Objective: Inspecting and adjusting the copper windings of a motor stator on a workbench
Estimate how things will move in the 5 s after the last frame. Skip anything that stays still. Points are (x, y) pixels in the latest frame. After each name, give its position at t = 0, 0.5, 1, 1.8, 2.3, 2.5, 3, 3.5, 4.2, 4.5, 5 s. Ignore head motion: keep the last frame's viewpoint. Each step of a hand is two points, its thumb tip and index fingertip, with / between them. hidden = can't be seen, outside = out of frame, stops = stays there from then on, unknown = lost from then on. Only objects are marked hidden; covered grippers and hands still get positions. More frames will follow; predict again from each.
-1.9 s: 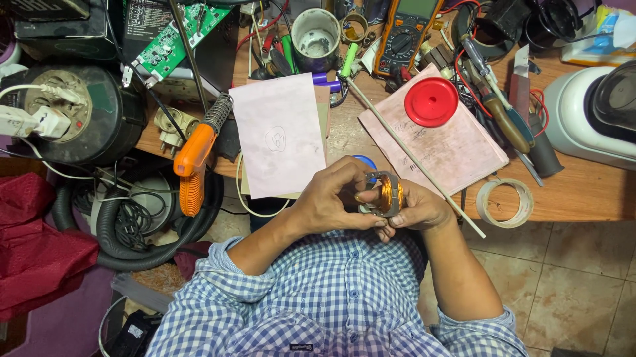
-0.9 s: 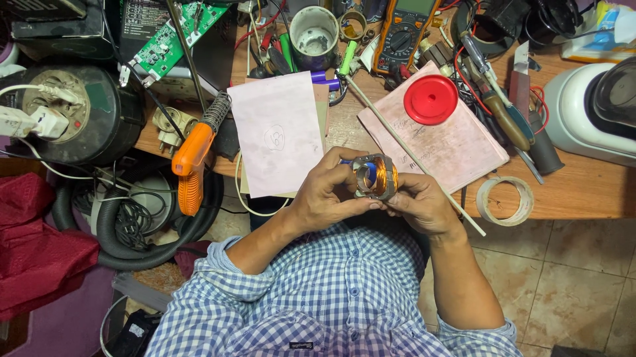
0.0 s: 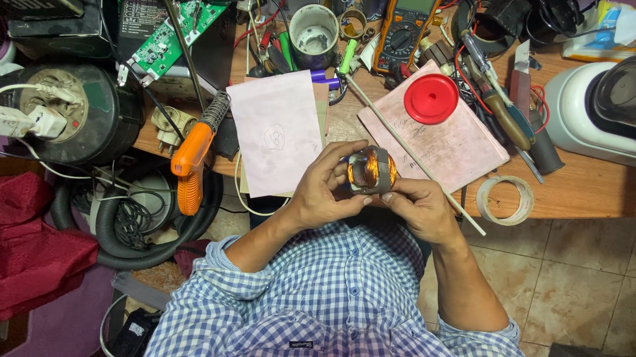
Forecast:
motor stator with copper windings: (372, 171) (355, 167) (352, 172) (364, 172) (370, 171) (372, 176) (381, 191) (380, 187) (371, 171) (369, 170) (352, 173)
left hand: (373, 203)/(365, 145) (362, 201)/(361, 142) (350, 203)/(365, 154) (360, 205)/(373, 152) (372, 208)/(370, 149) (376, 206)/(373, 147) (370, 216)/(365, 168) (380, 214)/(353, 194) (372, 201)/(346, 186) (371, 208)/(369, 146) (360, 207)/(365, 149)
right hand: (380, 199)/(371, 195) (388, 194)/(373, 189) (389, 185)/(382, 179) (385, 174)/(387, 177) (380, 182)/(370, 179) (377, 190)/(369, 187) (388, 215)/(379, 208) (394, 211)/(380, 192) (384, 195)/(388, 194) (379, 191)/(402, 201) (380, 187)/(408, 206)

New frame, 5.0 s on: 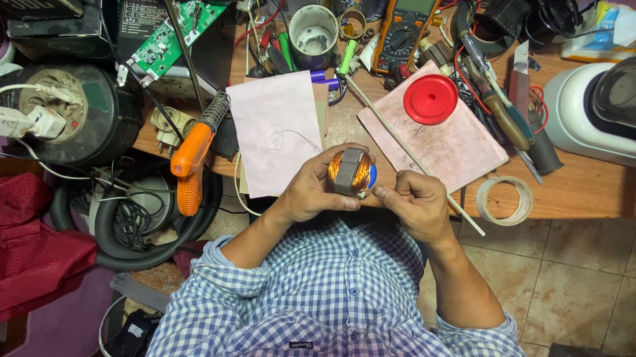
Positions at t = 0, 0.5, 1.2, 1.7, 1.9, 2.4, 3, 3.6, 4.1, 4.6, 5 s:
motor stator with copper windings: (351, 172) (354, 175) (356, 170) (362, 170) (370, 172) (373, 182) (379, 189) (374, 176) (374, 176) (361, 171) (361, 174)
left hand: (359, 206)/(364, 148) (354, 209)/(366, 157) (360, 205)/(367, 156) (366, 202)/(367, 152) (377, 209)/(372, 153) (379, 214)/(359, 157) (381, 220)/(348, 195) (380, 206)/(346, 193) (376, 211)/(361, 147) (358, 199)/(368, 157) (357, 201)/(372, 158)
right hand: (379, 186)/(407, 205) (381, 177)/(399, 185) (384, 177)/(376, 169) (379, 175)/(398, 166) (376, 183)/(399, 171) (388, 211)/(382, 134) (401, 221)/(379, 144) (388, 201)/(393, 193) (381, 195)/(404, 207) (384, 182)/(409, 199) (386, 178)/(389, 180)

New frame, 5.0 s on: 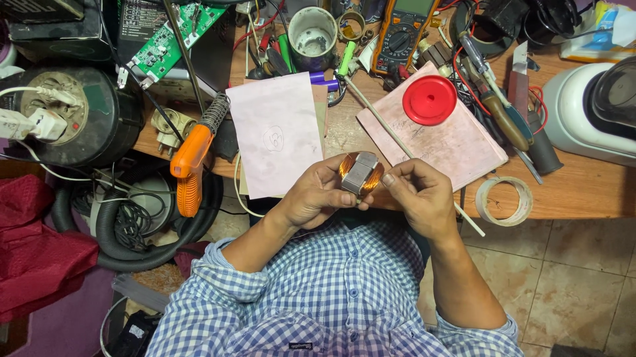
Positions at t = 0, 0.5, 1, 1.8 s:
motor stator with copper windings: (361, 174) (358, 169) (361, 169) (373, 178)
left hand: (357, 201)/(371, 157) (355, 198)/(367, 156) (360, 197)/(369, 159) (377, 211)/(370, 152)
right hand: (386, 178)/(388, 180) (393, 182)/(388, 170) (380, 173)/(395, 163) (401, 202)/(387, 156)

